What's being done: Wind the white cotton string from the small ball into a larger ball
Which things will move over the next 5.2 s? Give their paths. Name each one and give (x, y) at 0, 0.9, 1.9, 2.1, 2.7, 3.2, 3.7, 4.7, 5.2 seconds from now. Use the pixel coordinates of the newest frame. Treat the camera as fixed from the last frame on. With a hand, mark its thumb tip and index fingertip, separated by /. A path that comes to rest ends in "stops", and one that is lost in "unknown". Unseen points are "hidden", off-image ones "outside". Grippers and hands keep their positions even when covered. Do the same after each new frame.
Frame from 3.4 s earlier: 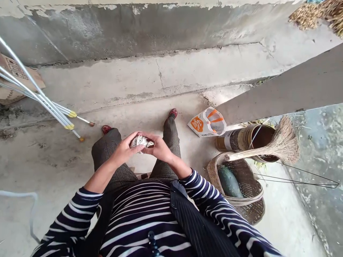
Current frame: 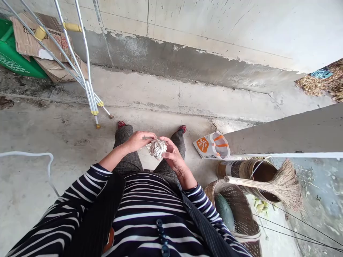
large white string ball: (157, 148) (163, 150) (166, 152) (165, 155) (160, 156) (171, 149) (167, 146) (172, 146) (174, 148)
left hand: (155, 139)/(156, 141) (153, 139)/(155, 138) (154, 137)/(153, 143) (153, 137)/(149, 145) (160, 146)/(152, 150) (160, 144)/(157, 149) (163, 147)/(158, 152) (157, 138)/(159, 141) (159, 142)/(158, 146)
right hand: (160, 155)/(160, 139) (168, 151)/(160, 144) (171, 154)/(163, 145) (170, 155)/(163, 148) (167, 161)/(159, 146) (174, 152)/(168, 142) (171, 152)/(168, 139) (176, 152)/(169, 137) (178, 154)/(171, 140)

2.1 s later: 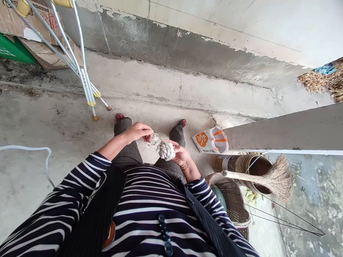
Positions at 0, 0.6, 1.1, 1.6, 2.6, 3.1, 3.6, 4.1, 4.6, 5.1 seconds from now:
large white string ball: (167, 151) (163, 152) (173, 145) (170, 142) (175, 142) (177, 144) (185, 142) (184, 135) stops
left hand: (155, 132)/(150, 140) (162, 142)/(153, 145) (162, 140)/(159, 144) (166, 143)/(160, 148) (159, 133)/(161, 136) (160, 137)/(160, 141) (162, 136)/(163, 137) (168, 141)/(165, 140) (160, 144)/(159, 148) (163, 141)/(158, 149)
right hand: (172, 151)/(164, 143) (169, 157)/(161, 141) (176, 148)/(170, 137) (173, 148)/(171, 134) (179, 149)/(172, 133) (182, 151)/(174, 135) (188, 150)/(183, 132) (186, 143)/(184, 126) stops

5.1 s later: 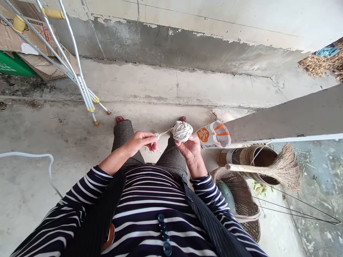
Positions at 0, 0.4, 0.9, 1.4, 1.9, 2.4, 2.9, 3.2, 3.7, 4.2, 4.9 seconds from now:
large white string ball: (182, 131) (179, 133) (172, 132) (167, 132) (179, 122) (197, 115) (202, 114) (211, 104) (220, 88) (226, 88) (229, 86)
left hand: (159, 139)/(156, 147) (159, 140)/(154, 148) (160, 146)/(156, 153) (159, 144)/(158, 150) (157, 143)/(154, 143) (153, 139)/(150, 141) (146, 109)/(147, 113) (170, 100)/(170, 106) (148, 122)/(147, 125) (176, 93)/(178, 99) (149, 111)/(148, 114)
right hand: (185, 138)/(183, 123) (184, 140)/(182, 124) (172, 139)/(177, 125) (165, 139)/(172, 127) (175, 129)/(186, 116) (191, 123)/(206, 110) (200, 125)/(213, 106) (205, 123)/(226, 89) (217, 104)/(236, 76) (221, 108)/(237, 76) (218, 106)/(243, 70)

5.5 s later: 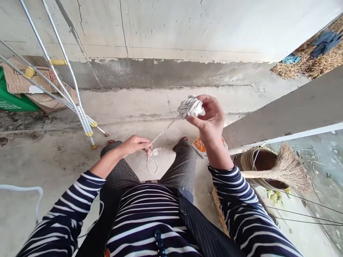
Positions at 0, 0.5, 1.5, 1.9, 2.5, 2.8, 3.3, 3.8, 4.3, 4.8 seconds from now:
large white string ball: (191, 109) (166, 117) (163, 120) (161, 120) (172, 115) (168, 117) (156, 139) (156, 156) (161, 150) (163, 150)
left hand: (152, 146)/(151, 152) (156, 136)/(155, 140) (156, 141)/(154, 143) (153, 143)/(149, 146) (154, 145)/(154, 150) (152, 153)/(151, 159) (146, 141)/(144, 150) (145, 143)/(142, 150) (148, 147)/(146, 151) (141, 146)/(144, 148)
right hand: (186, 118)/(197, 101) (162, 125)/(169, 109) (157, 127)/(163, 112) (154, 132)/(161, 110) (172, 120)/(178, 109) (165, 122)/(173, 111) (157, 145)/(151, 134) (160, 159)/(151, 147) (165, 152)/(157, 143) (167, 151)/(161, 140)

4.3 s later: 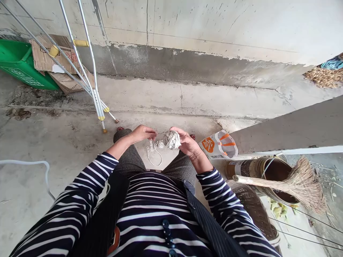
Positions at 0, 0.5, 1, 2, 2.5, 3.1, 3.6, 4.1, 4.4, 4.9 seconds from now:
large white string ball: (172, 139) (176, 139) (180, 142) (166, 147) (167, 146) (168, 148) (165, 146) (162, 142) (174, 132) (181, 138)
left hand: (159, 135)/(156, 138) (151, 134)/(154, 136) (148, 132)/(151, 134) (156, 131)/(155, 136) (151, 131)/(149, 137) (158, 140)/(155, 142) (156, 134)/(152, 143) (164, 130)/(155, 138) (163, 134)/(162, 136) (154, 123)/(153, 132)
right hand: (176, 141)/(169, 132) (180, 140)/(174, 129) (184, 141)/(177, 130) (171, 147)/(167, 138) (170, 146)/(163, 138) (172, 146)/(165, 140) (170, 145)/(163, 137) (170, 149)/(163, 130) (178, 137)/(176, 121) (186, 138)/(179, 125)

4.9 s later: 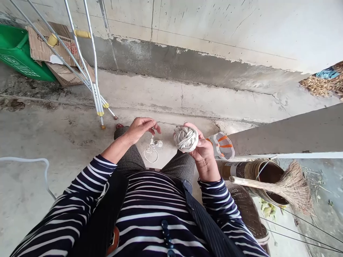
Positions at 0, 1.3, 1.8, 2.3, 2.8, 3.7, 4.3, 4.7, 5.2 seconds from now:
large white string ball: (186, 138) (186, 130) (185, 135) (220, 134) (202, 131) (192, 115) (194, 120) (195, 118) (201, 124)
left hand: (159, 122)/(157, 131) (172, 130)/(167, 131) (168, 112)/(166, 119) (190, 135)/(189, 140) (173, 103)/(174, 107) (162, 96)/(162, 103) (161, 131)/(158, 134) unknown
right hand: (191, 139)/(183, 125) (192, 139)/(190, 117) (190, 146)/(187, 121) (223, 149)/(224, 120) (206, 142)/(206, 117) (195, 121)/(198, 104) (196, 125)/(201, 111) (196, 123)/(202, 108) (205, 130)/(204, 112)

